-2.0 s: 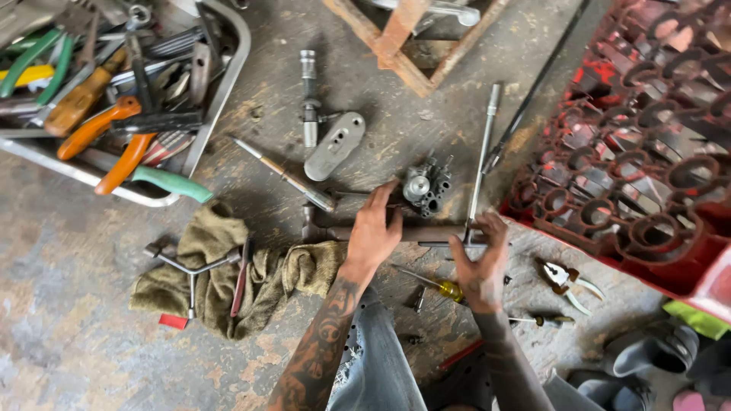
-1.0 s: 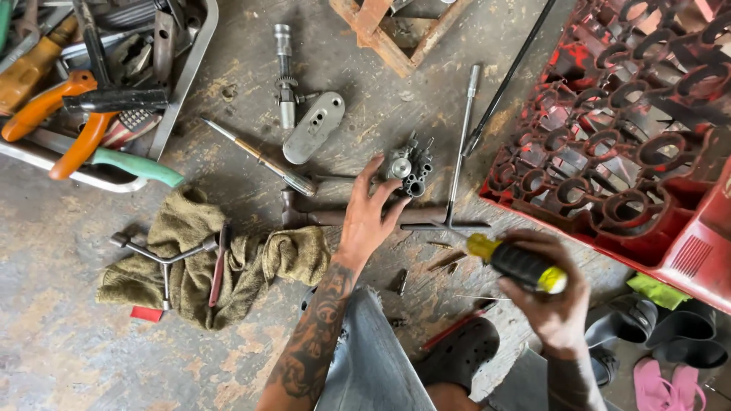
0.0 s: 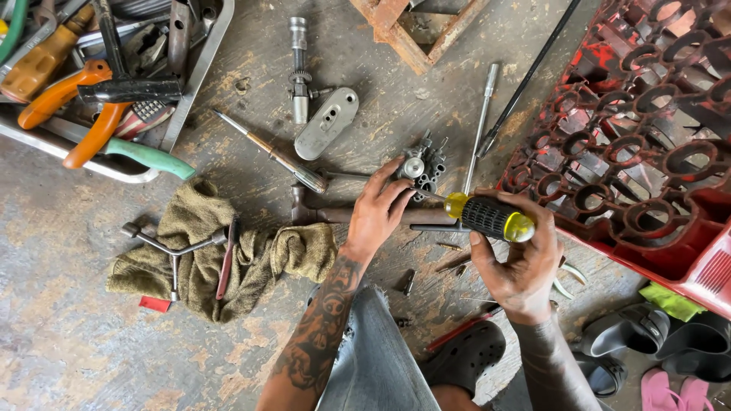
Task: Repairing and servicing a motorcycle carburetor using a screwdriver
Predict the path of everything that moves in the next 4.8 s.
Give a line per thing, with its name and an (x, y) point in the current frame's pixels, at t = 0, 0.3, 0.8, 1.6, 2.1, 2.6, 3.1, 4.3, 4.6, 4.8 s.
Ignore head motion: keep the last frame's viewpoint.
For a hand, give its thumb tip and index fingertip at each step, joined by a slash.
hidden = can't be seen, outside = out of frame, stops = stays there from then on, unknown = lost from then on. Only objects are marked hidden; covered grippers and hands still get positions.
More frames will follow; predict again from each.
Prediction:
left hand: (414, 190)/(413, 184) (413, 191)/(410, 186) (411, 191)/(409, 186) (412, 189)/(410, 182) (412, 190)/(407, 181) (407, 192)/(400, 152) stops
right hand: (476, 235)/(505, 197) (466, 232)/(492, 195) (459, 232)/(497, 208) (458, 212)/(490, 172) (450, 214)/(476, 182) (478, 229)/(494, 187) (470, 237)/(477, 204) (470, 227)/(479, 181) (464, 224)/(495, 187) (469, 231)/(483, 179)

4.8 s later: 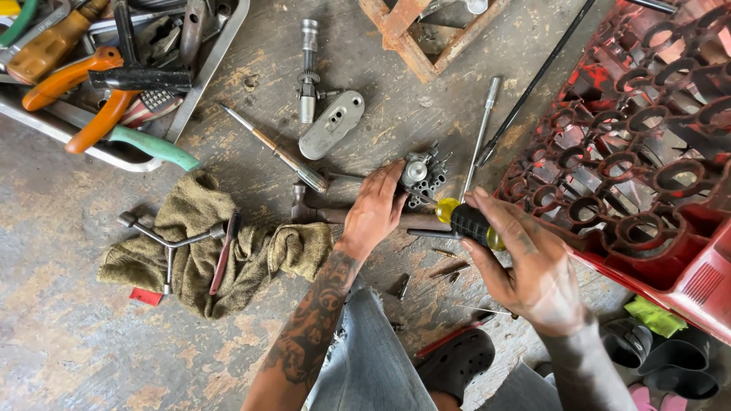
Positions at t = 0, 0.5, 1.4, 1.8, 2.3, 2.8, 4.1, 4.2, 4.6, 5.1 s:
right hand: (468, 241)/(484, 190) (474, 236)/(482, 191) (479, 233)/(495, 190) (472, 243)/(487, 194) (472, 243)/(478, 188) (473, 232)/(502, 175) (486, 227)/(500, 170) (465, 218)/(496, 182) (464, 218)/(494, 176) (471, 211)/(501, 175)

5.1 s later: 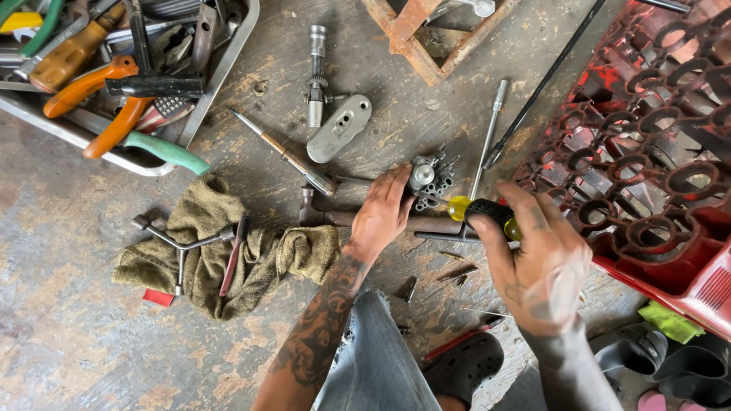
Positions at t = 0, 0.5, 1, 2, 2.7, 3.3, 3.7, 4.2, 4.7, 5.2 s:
yellow and black handled screwdriver: (460, 208) (454, 209) (446, 213) (456, 206) (460, 207) (455, 209) (451, 208) (454, 211) (450, 214) (446, 212)
left hand: (413, 197)/(407, 166) (414, 195)/(407, 164) (412, 196)/(405, 165) (411, 193)/(406, 163) (408, 198)/(410, 157) (407, 196)/(409, 159) (407, 197)/(407, 161) (406, 198)/(409, 161) (426, 211)/(410, 160) (428, 208)/(410, 160)
right hand: (475, 217)/(504, 180) (471, 228)/(495, 192) (466, 250)/(468, 197) (474, 239)/(481, 198) (483, 242)/(497, 200) (478, 241)/(492, 203) (470, 235)/(471, 197) (467, 234)/(490, 206) (464, 243)/(467, 211) (462, 247)/(463, 217)

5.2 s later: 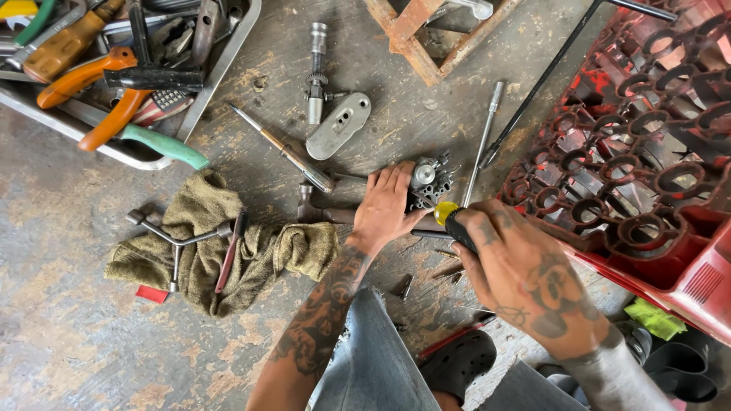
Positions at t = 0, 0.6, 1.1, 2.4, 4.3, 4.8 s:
right hand: (461, 247)/(463, 218) (477, 236)/(483, 213) (457, 234)/(493, 224) (450, 235)/(486, 235) (457, 224)/(475, 206) (477, 229)/(456, 202)

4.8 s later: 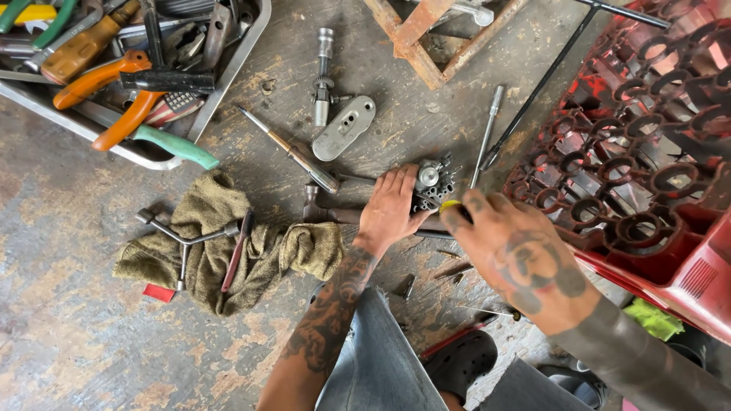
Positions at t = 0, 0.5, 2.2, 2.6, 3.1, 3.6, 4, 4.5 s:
yellow and black handled screwdriver: (450, 208) (447, 206) (456, 197) (452, 209) (468, 207) (526, 276) (517, 289) (487, 286)
left hand: (428, 207)/(413, 163) (428, 206)/(411, 161) (428, 211)/(415, 166) (428, 211)/(416, 163) (429, 211)/(414, 164) (424, 194)/(420, 175) (432, 187)/(417, 159) (428, 189)/(416, 164)
right hand: (479, 227)/(458, 201) (462, 222)/(465, 203) (481, 221)/(459, 198) (469, 234)/(461, 203) (472, 222)/(490, 202) (529, 309)/(546, 282) (515, 320)/(532, 298) (485, 309)/(500, 286)

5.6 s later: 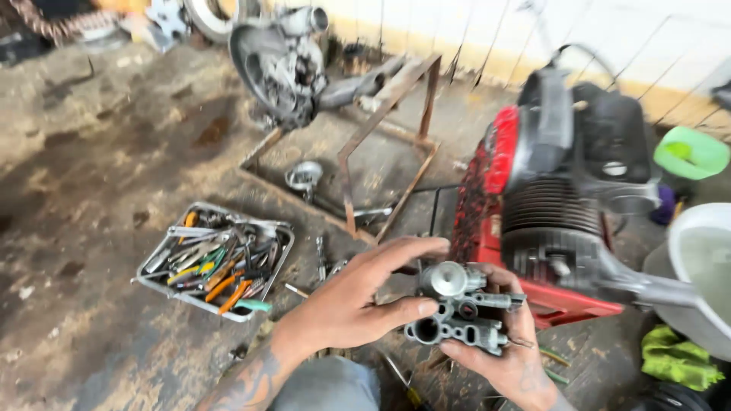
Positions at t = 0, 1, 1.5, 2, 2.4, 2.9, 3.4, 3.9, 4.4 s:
grey metal carburetor: (459, 308) (504, 292) (507, 279) (516, 271) (568, 273) (552, 274) (562, 288) (533, 270) (519, 277)
left hand: (428, 306)/(444, 248) (515, 338)/(494, 230) (541, 334)/(500, 215) (537, 314)/(508, 210) (541, 296)/(538, 214) (502, 273)/(512, 250) (502, 275)/(504, 254) (462, 232)/(508, 213) (465, 233)/(537, 246)
right hand: (447, 346)/(480, 268) (526, 283)/(473, 260) (528, 265)/(473, 253) (544, 266)/(500, 245) (576, 317)/(581, 234) (526, 320)/(576, 221) (521, 334)/(606, 237) (533, 318)/(571, 216) (541, 321)/(530, 226)

